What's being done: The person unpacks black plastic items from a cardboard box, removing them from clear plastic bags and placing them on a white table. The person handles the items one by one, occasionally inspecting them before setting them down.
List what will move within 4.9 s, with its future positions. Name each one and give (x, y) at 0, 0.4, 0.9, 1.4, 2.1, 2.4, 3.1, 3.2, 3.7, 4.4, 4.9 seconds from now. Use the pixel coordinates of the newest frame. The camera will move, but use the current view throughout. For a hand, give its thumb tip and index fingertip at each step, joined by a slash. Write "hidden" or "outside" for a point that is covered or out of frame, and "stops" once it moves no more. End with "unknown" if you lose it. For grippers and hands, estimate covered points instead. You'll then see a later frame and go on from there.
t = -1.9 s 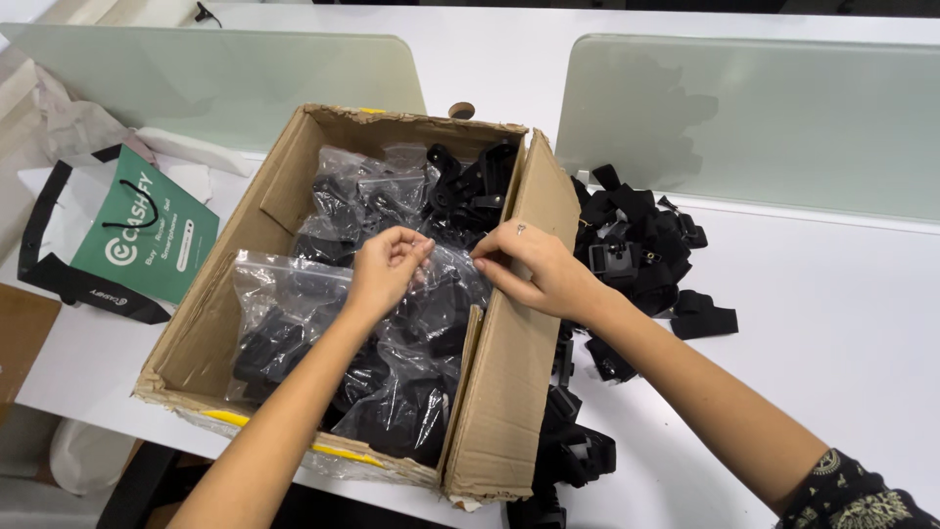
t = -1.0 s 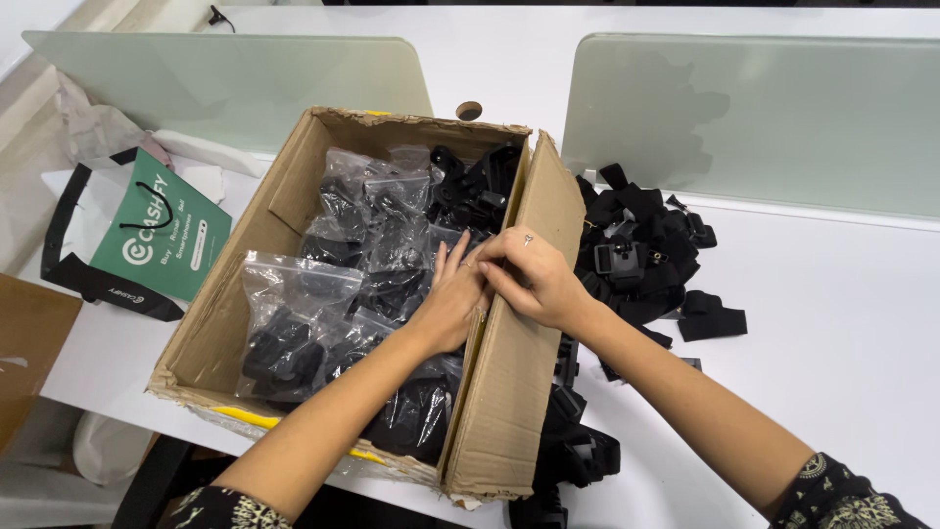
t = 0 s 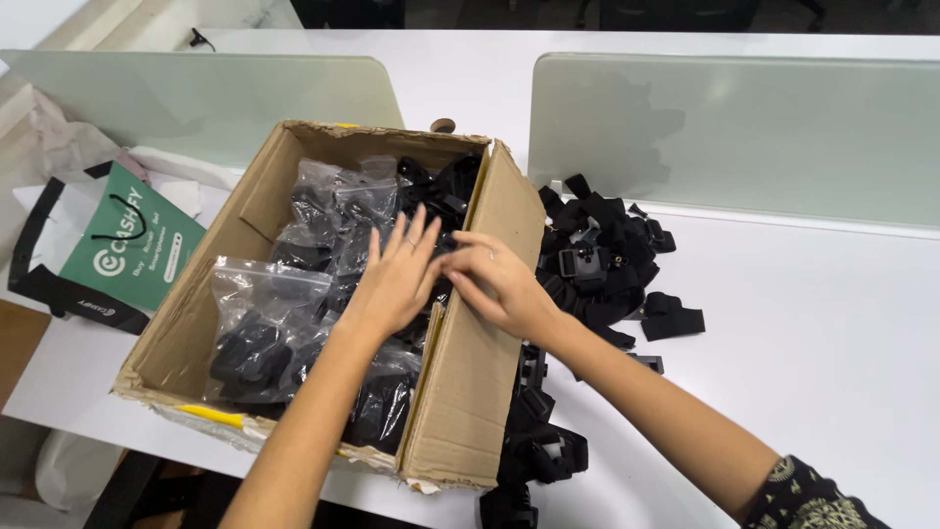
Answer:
black strap mount: (558, 453) (558, 453) (558, 453) (613, 420) (639, 425) (646, 427) (711, 423) (680, 405) (391, 302) (397, 323) (406, 327)
black strap mount: hidden hidden hidden (573, 480) (703, 378) stops
left hand: (442, 260)/(436, 214) (578, 372)/(618, 312) (518, 385)/(537, 352) (516, 392)/(515, 363) (605, 425)/(589, 390) (628, 436)/(611, 398) (688, 436)/(663, 377) (684, 419)/(662, 359) (393, 327)/(356, 272) (394, 332)/(384, 318) (551, 396)/(531, 341)
right hand: (457, 279)/(450, 265) (558, 366)/(553, 326) (513, 528)/(486, 485) (573, 502)/(555, 452) (657, 432)/(691, 417) (633, 440)/(666, 420) (731, 419)/(712, 406) (703, 405)/(684, 383) (431, 309)/(418, 267) (418, 280)/(414, 281) (556, 320)/(549, 298)

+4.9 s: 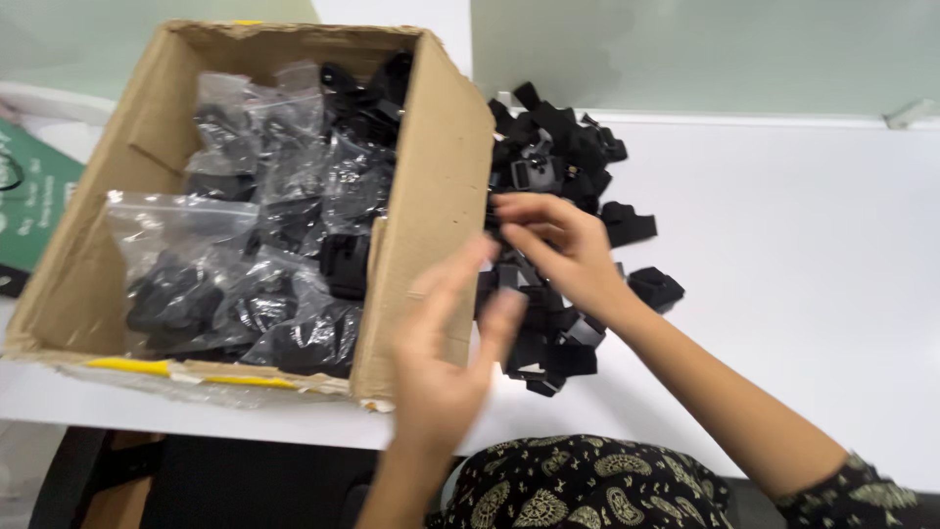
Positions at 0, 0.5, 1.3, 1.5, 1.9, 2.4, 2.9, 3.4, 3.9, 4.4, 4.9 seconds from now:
black strap mount: (532, 345) (562, 346) (554, 350) (556, 357) (566, 353) (586, 342) (579, 324) (306, 208) (300, 224) (311, 224) (311, 224)
left hand: (512, 304)/(486, 251) (544, 319)/(541, 300) (546, 360)/(520, 344) (560, 365)/(530, 345) (579, 377)/(547, 342) (600, 383)/(559, 298) (598, 350)/(569, 322) (319, 218)/(283, 200) (324, 254)/(257, 205) (570, 315)/(538, 261) (571, 342)/(560, 329)
right hand: (513, 235)/(505, 213) (576, 353)/(591, 333) (582, 342)/(575, 340) (584, 339)/(565, 346) (580, 354)/(582, 325) (601, 347)/(588, 310) (622, 311)/(576, 298) (444, 284)/(410, 247) (435, 290)/(395, 245) (492, 295)/(470, 248) (644, 304)/(686, 258)

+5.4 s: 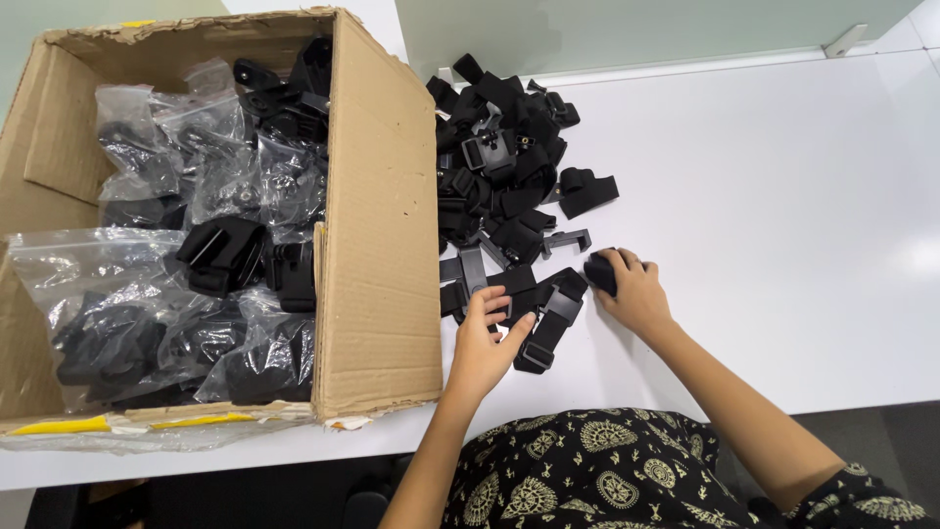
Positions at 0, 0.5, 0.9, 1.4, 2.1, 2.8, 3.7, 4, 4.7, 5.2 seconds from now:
black strap mount: (607, 272) (595, 267) (519, 293) (244, 182) (293, 183) stops
black strap mount: (551, 317) (551, 317) (551, 317) (551, 317) (551, 317) (548, 317) (594, 289) (586, 292) (570, 294) (561, 299)
left hand: (532, 317)/(502, 290) (558, 315)/(528, 279) (530, 291)/(497, 251) (248, 165)/(213, 157) (277, 156)/(238, 110) (509, 304)/(490, 281) (542, 320)/(524, 313) (560, 314)/(573, 312) (547, 302)/(572, 298) (549, 294)/(583, 298)
right hand: (597, 295)/(602, 254) (597, 246)/(587, 268) (551, 224)/(516, 285) (547, 202)/(500, 220) (552, 213)/(524, 217) (559, 316)/(577, 269) (616, 243)/(593, 260) (630, 233)/(592, 241) (582, 275)/(569, 220) (572, 297)/(599, 217)

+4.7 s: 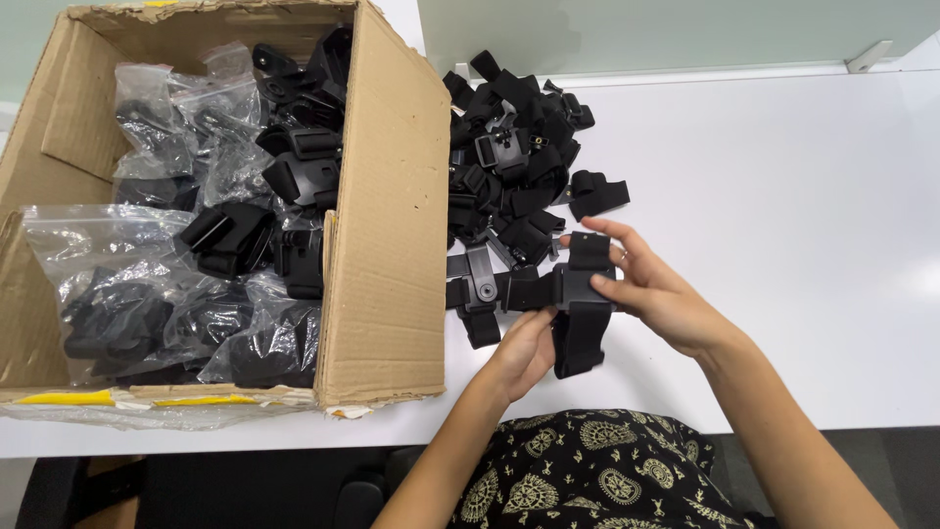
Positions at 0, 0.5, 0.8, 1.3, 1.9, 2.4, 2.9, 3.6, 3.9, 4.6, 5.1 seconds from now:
black strap mount: (579, 298) (570, 302) (568, 306) (579, 324) (546, 291) (524, 292) (536, 294) (438, 266) (213, 239) (225, 233) (231, 154)
left hand: (554, 304)/(580, 302) (558, 297)/(591, 303) (565, 305)/(594, 302) (572, 321)/(594, 330) (555, 278)/(563, 285) (555, 296)/(553, 265) (544, 299)/(539, 265) (509, 290)/(439, 210) (296, 262)/(247, 205) (260, 270)/(234, 215) (270, 209)/(239, 150)
right hand: (593, 280)/(583, 223) (581, 301)/(614, 221) (594, 271)/(605, 228) (648, 219)/(610, 228) (582, 308)/(603, 265) (606, 297)/(579, 305) (572, 296)/(570, 272) (527, 235)/(495, 224) (374, 287)/(341, 233) (396, 260)/(379, 244) (411, 232)/(396, 223)

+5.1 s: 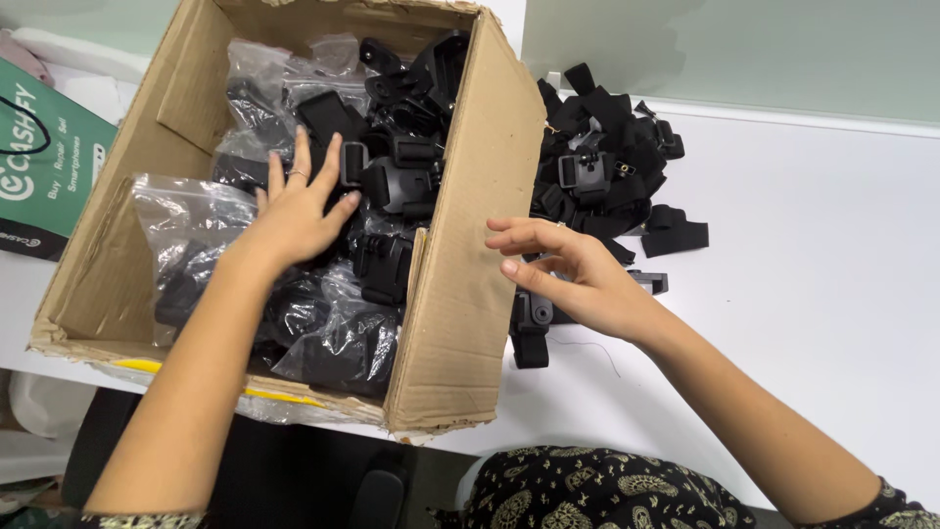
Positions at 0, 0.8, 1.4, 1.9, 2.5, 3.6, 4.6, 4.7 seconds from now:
black plastic clip mount: (540, 307) (540, 307) (542, 291) (571, 247) (382, 86) (398, 84) stops
black strap mount: (529, 332) (529, 332) (529, 332) (529, 332) (529, 332) (552, 318) (595, 365) (606, 362)
left hand: (355, 203)/(335, 139) (658, 354)/(640, 299) (569, 329)/(538, 295) (597, 269)/(561, 230) (372, 90)/(364, 87) (619, 323)/(620, 267) (554, 311)/(588, 337) (575, 317)/(604, 339)
right hand: (512, 268)/(492, 251) (576, 306)/(578, 274) (543, 302)/(559, 268) (597, 318)/(597, 262) (597, 300)/(592, 259) (532, 335)/(530, 293) (627, 383)/(617, 335) (632, 375)/(622, 327)

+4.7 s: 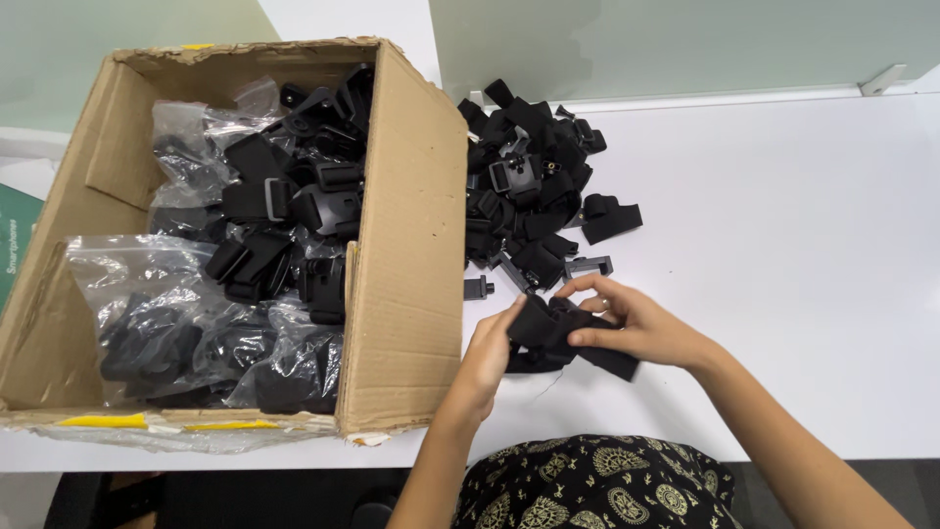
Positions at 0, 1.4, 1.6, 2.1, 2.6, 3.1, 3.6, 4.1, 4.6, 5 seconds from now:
black strap mount: (555, 336) (283, 350) (291, 349) (307, 364) stops
black strap mount: (543, 259) (543, 259) (543, 259) (545, 260) (546, 261) (551, 269) (546, 295) (558, 280) (583, 277) (564, 287)
black phone clamp: (587, 266) (587, 266) (587, 266) (587, 266) (587, 266) (587, 266) (610, 286) (598, 319) hidden hidden
left hand: (517, 298)/(549, 316) (291, 329)/(287, 314) (313, 349)/(287, 322) (295, 313)/(282, 294) (542, 310)/(502, 259) (533, 293)/(498, 273) (527, 303)/(496, 284) (512, 292)/(496, 278) (516, 289)/(547, 283) (538, 263)/(546, 252)
right hand: (574, 341)/(559, 299) (335, 371)/(313, 371) (347, 364)/(336, 369) (439, 260)/(416, 258) (561, 265)/(553, 247) (551, 302)/(547, 255) (555, 326)/(548, 278) (575, 271)/(569, 266) (619, 253)/(584, 256) (611, 253)/(569, 249)

